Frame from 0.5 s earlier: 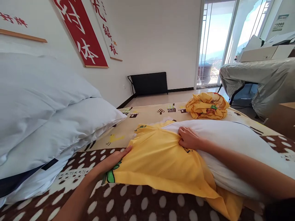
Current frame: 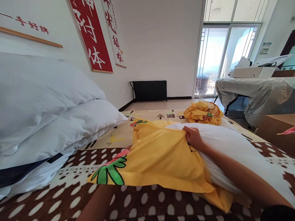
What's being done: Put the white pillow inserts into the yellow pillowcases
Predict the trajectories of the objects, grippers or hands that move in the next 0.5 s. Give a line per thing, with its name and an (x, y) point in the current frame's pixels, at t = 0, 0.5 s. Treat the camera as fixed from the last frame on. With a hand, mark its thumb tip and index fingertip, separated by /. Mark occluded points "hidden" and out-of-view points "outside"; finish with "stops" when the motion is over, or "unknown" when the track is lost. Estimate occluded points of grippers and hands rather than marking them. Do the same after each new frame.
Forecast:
yellow pillowcase with carrot print: (159, 158) (156, 115)
white pillow insert: (224, 153) (217, 105)
right hand: (187, 131)/(183, 134) (188, 130)/(191, 133)

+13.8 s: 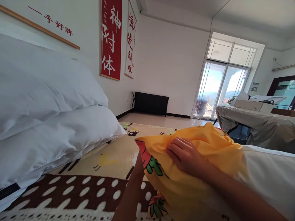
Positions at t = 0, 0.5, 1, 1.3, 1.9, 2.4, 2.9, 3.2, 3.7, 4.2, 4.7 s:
yellow pillowcase with carrot print: (189, 175) (190, 171) (190, 174) (191, 173) (191, 170) (192, 170) (191, 172) (191, 171) (192, 173) (194, 169) (195, 165)
white pillow insert: (260, 181) (261, 173) (264, 176) (262, 174) (270, 174) (271, 175) (274, 176) (268, 174) (271, 173) stops
right hand: (169, 149)/(169, 153) (168, 142)/(166, 132) (171, 142)/(181, 148) (171, 140)/(172, 143) (173, 136)/(185, 143) (184, 142)/(187, 146) (183, 140)/(184, 146) (184, 141)/(185, 146) (189, 142)/(187, 147) (192, 134)/(191, 132) (184, 134)/(184, 141)

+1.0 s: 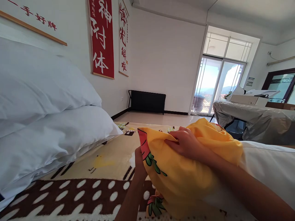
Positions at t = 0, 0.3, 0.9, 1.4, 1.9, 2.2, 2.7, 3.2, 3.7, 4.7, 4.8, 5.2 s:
yellow pillowcase with carrot print: (187, 173) (187, 172) (188, 168) (188, 170) (187, 171) (187, 170) (189, 172) (190, 168) (192, 164) (193, 170) (193, 171) (198, 164)
white pillow insert: (260, 172) (259, 170) (266, 169) (267, 171) (271, 173) (265, 170) (267, 169) (268, 168) (268, 170) (263, 170) (265, 171) (272, 166)
left hand: (152, 149)/(149, 155) (159, 157)/(159, 153) (157, 155)/(157, 148) (152, 151)/(152, 146) (131, 151)/(142, 152) (158, 147)/(154, 153) (164, 145)/(162, 144) (158, 143)/(155, 149) (165, 147)/(162, 147) (155, 145)/(153, 143) (154, 146)/(153, 142) (169, 151)/(165, 149)
right hand: (167, 141)/(177, 147) (167, 139)/(167, 142) (169, 135)/(181, 142) (180, 141)/(183, 145) (178, 139)/(180, 145) (180, 140)/(181, 145) (185, 141)/(183, 145) (188, 133)/(188, 130) (179, 132)/(180, 139) (161, 146)/(173, 153) (162, 145)/(173, 152) (172, 144)/(188, 148)

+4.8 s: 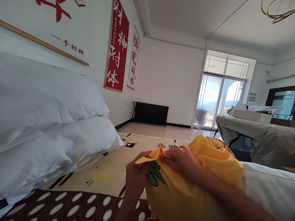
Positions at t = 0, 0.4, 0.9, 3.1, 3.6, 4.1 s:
yellow pillowcase with carrot print: (191, 187) (196, 180) (189, 180) (146, 174) (144, 168) (148, 172)
white pillow insert: (260, 190) (266, 185) (265, 211) (231, 193) (227, 191) (246, 212)
left hand: (154, 158)/(154, 154) (168, 164)/(165, 162) (150, 152)/(149, 150) (116, 149)/(109, 143) (197, 162)/(189, 147) (185, 173)/(181, 164)
right hand: (162, 158)/(173, 166) (172, 158)/(186, 163) (204, 148)/(212, 152) (197, 140)/(194, 138) (198, 140)/(195, 141) (193, 154)/(193, 156)

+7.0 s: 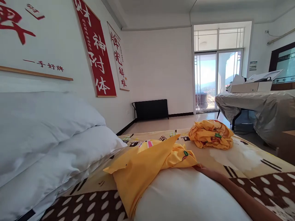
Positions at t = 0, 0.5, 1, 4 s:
yellow pillowcase with carrot print: (145, 165) (171, 127) (175, 136) (167, 162)
white pillow insert: (184, 196) (182, 174) (191, 174) (191, 174)
right hand: (190, 165)/(185, 164) (197, 148)/(195, 148) (201, 149)/(199, 152) (210, 146)/(212, 151)

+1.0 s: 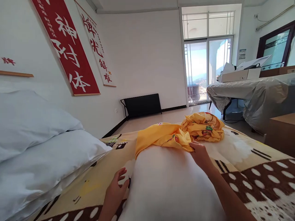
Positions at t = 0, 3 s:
yellow pillowcase with carrot print: (161, 137) (152, 168)
left hand: (128, 177)/(127, 170) (112, 173)/(112, 180)
right hand: (190, 149)/(188, 153) (200, 144)/(202, 149)

